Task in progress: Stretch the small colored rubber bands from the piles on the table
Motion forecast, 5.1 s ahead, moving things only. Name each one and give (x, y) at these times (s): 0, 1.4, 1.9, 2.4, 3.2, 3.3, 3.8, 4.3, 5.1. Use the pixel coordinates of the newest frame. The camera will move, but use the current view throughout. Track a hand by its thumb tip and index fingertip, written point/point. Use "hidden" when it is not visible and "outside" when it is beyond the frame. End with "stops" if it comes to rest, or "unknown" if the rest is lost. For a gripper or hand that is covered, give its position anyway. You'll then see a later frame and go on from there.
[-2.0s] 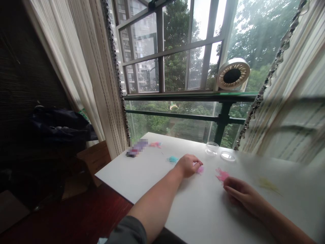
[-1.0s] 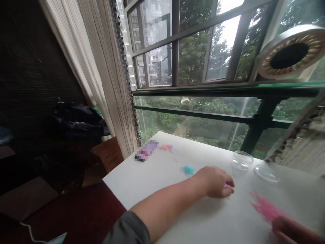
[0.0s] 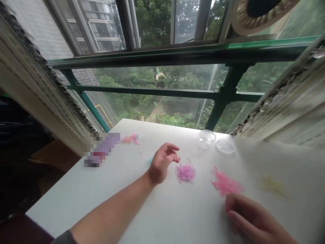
small purple rubber band: (141, 152) (141, 152) (141, 152) (176, 159) (210, 185) (209, 189) (210, 191) (214, 193) (212, 194)
left hand: (174, 157)/(179, 151) (135, 151)/(139, 146) (140, 152)/(141, 152) (174, 158)/(175, 158) (204, 187)/(207, 186) (204, 188)/(206, 187) (206, 189)/(207, 187) (207, 193)/(208, 189) (204, 191)/(205, 191)
right hand: (230, 214)/(233, 224) (223, 218)/(229, 225) unknown

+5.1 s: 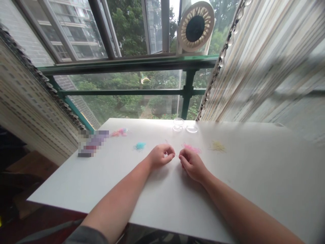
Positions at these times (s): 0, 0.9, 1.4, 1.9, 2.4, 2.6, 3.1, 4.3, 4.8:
small purple rubber band: (177, 155) (178, 156) (178, 156) (178, 157) (177, 156) (175, 156) (161, 143) hidden hidden
left hand: (173, 156)/(174, 156) (175, 157)/(176, 155) (176, 158)/(178, 156) (176, 158)/(177, 156) (174, 157)/(174, 157) (172, 156)/(173, 157) (160, 144)/(161, 144) (157, 145)/(163, 143) (152, 139)/(157, 135)

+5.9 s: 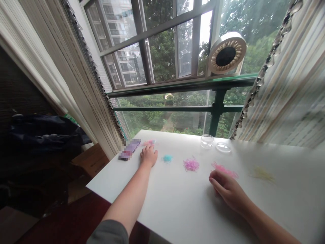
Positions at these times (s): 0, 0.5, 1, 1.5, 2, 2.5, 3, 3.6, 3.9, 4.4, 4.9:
small pinkish-purple rubber band: hidden hidden hidden hidden hidden (157, 152) (169, 149) (211, 176) stops
left hand: (156, 151)/(154, 146) (153, 150)/(151, 146) (154, 151)/(155, 150) (153, 151)/(155, 149) (157, 152)/(156, 149) (156, 151)/(156, 152) (169, 149)/(168, 148) (212, 175)/(206, 172) (212, 176)/(206, 174) (207, 177)/(209, 174) (207, 175)/(208, 176)

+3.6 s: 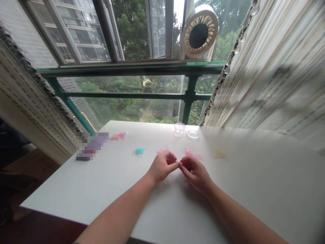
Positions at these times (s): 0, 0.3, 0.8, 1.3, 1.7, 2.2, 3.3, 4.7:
left hand: (181, 164)/(176, 161) (181, 164)/(176, 163) (176, 166)/(179, 162) (177, 164)/(178, 164) (177, 165)/(178, 166) (177, 164)/(177, 168) (176, 165)/(176, 164) (178, 169)/(178, 168)

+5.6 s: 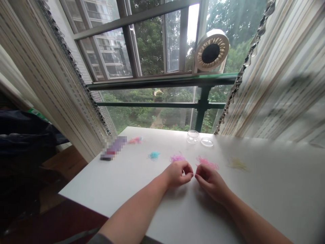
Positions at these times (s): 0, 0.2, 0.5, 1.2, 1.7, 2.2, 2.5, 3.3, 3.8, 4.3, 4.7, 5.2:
small pinkish-purple rubber band: (194, 175) (194, 175) (195, 175) (196, 174) (194, 174) (184, 165) (175, 156) (175, 158) hidden hidden hidden hidden
left hand: (191, 176)/(192, 175) (192, 177)/(193, 176) (192, 177)/(193, 175) (193, 176)/(194, 173) (192, 176)/(193, 174) (183, 166)/(184, 165) (174, 156)/(174, 156) (175, 157)/(175, 157) (170, 151)/(173, 151) (164, 146)/(165, 144) (154, 140)/(158, 140) (153, 144)/(155, 137)
right hand: (195, 176)/(199, 179) (196, 177)/(199, 179) (196, 177)/(200, 181) (196, 176)/(199, 178) (195, 175)/(197, 177) (196, 172)/(201, 177) (195, 173)/(199, 176) (195, 174)/(198, 178) (195, 174)/(198, 178) (195, 175)/(199, 179) (212, 174)/(221, 179) (227, 164)/(235, 173)

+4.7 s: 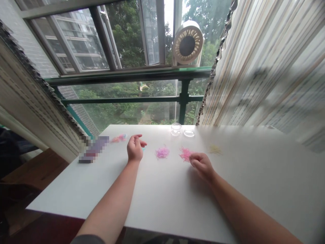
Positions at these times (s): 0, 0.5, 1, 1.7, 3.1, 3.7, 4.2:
left hand: (138, 137)/(142, 136) (137, 141)/(139, 133) (137, 141)/(140, 134) (158, 149)/(161, 146) (113, 137)/(114, 136) (130, 142)/(131, 141) (129, 139)/(130, 140)
right hand: (192, 162)/(200, 165) (205, 152)/(211, 159) (199, 147)/(194, 137) (179, 149)/(181, 149) (165, 172)/(170, 178) unknown

